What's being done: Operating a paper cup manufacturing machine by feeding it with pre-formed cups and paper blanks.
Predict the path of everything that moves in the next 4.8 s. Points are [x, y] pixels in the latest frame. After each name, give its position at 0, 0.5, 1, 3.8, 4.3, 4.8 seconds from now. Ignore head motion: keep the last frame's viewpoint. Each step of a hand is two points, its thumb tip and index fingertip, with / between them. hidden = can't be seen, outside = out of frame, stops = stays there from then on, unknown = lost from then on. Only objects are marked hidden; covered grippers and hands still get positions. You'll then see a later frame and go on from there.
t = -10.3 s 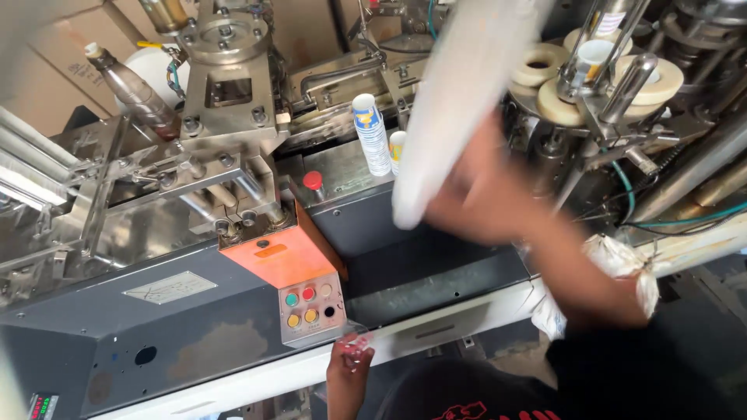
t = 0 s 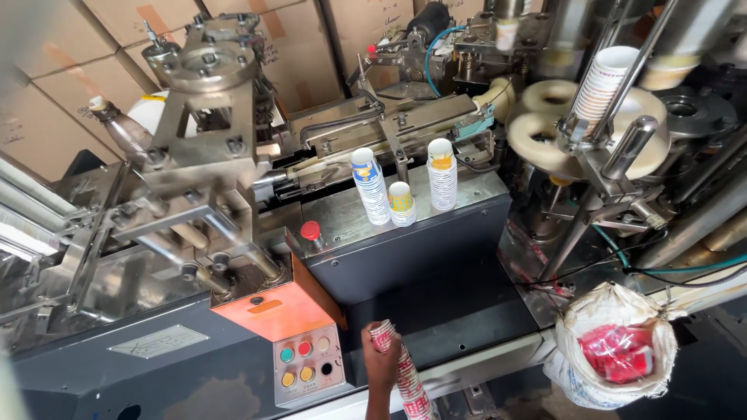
red-printed clear plastic sleeve: [404, 373] [400, 364] [399, 366] [418, 377] [421, 375] [417, 369]

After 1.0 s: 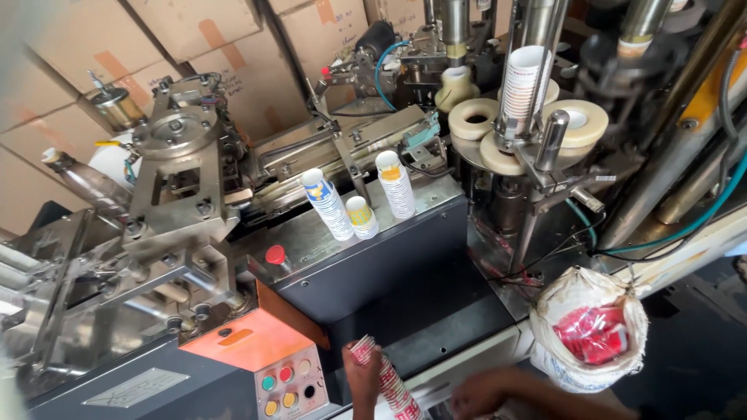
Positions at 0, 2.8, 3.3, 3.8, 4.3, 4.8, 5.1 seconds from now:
red-printed clear plastic sleeve: [389, 380] [409, 389] [411, 387] stops
left hand: [378, 348]/[364, 343] [390, 342]/[370, 332] [393, 343]/[376, 331] stops
right hand: outside/[465, 414] [495, 107]/[545, 59] [484, 103]/[548, 42] [488, 104]/[556, 42] [488, 104]/[552, 43] [487, 106]/[548, 48] [489, 108]/[548, 53]

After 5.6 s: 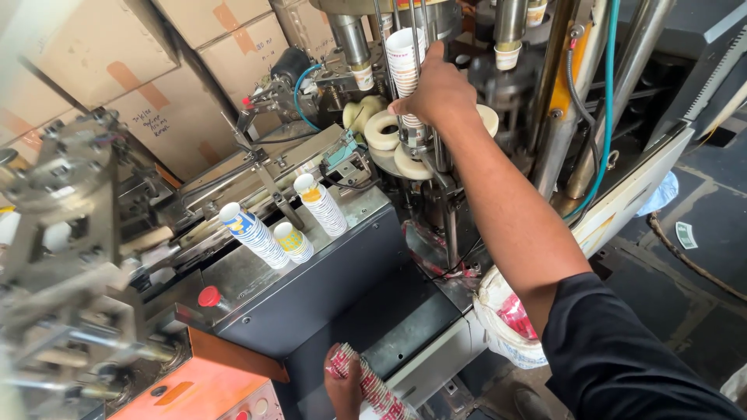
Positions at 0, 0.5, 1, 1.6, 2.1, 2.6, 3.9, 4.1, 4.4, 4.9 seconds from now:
red-printed clear plastic sleeve: [371, 385] [360, 373] [356, 372] [351, 377] [354, 384] [360, 373] [379, 397] [376, 396] [378, 396] [383, 399]
left hand: [355, 356]/[339, 344] [355, 354]/[335, 343] [358, 357]/[338, 344] [354, 366]/[335, 350] [358, 370]/[345, 348] [368, 357]/[354, 340] [358, 361]/[340, 353] stops
right hand: [394, 115]/[436, 58] [391, 116]/[437, 56] [395, 123]/[444, 63] [391, 124]/[441, 64] [380, 119]/[441, 58] [392, 129]/[450, 61] [392, 125]/[438, 80] stops

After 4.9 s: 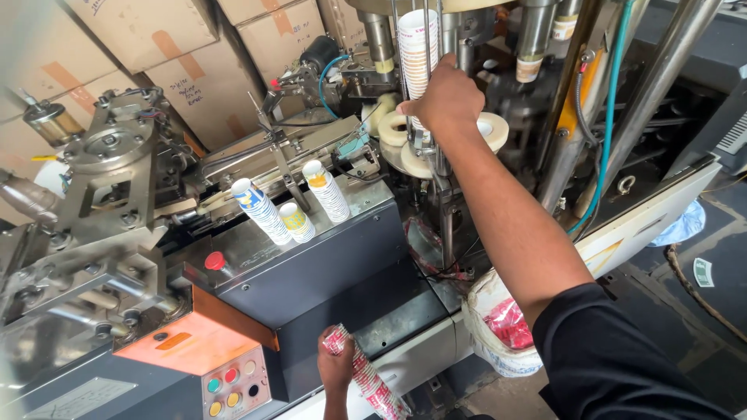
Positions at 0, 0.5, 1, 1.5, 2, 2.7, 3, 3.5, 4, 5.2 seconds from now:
red-printed clear plastic sleeve: [366, 376] [375, 390] [373, 392] [373, 390] [373, 388] stops
right hand: [400, 113]/[447, 75] [404, 120]/[457, 66] [408, 115]/[463, 69] [408, 116]/[463, 67] [408, 114]/[464, 63] [404, 115]/[456, 71] stops

